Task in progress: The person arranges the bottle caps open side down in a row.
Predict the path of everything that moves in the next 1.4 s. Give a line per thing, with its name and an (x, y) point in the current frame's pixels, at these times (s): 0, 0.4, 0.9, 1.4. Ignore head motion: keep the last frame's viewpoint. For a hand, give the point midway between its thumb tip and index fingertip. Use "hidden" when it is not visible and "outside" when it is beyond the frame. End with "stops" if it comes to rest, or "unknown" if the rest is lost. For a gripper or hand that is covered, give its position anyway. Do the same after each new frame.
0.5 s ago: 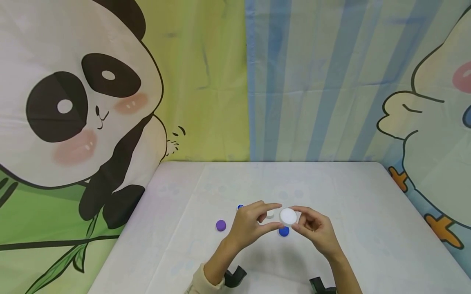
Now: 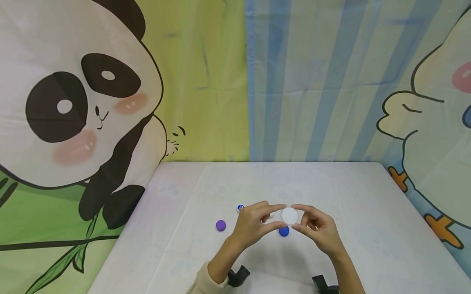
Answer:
large white bottle cap: (289, 216) (303, 206) (303, 211) (302, 217)
left hand: (284, 218) (299, 208) (300, 212) (300, 218)
right hand: (294, 218) (307, 209) (305, 212) (305, 218)

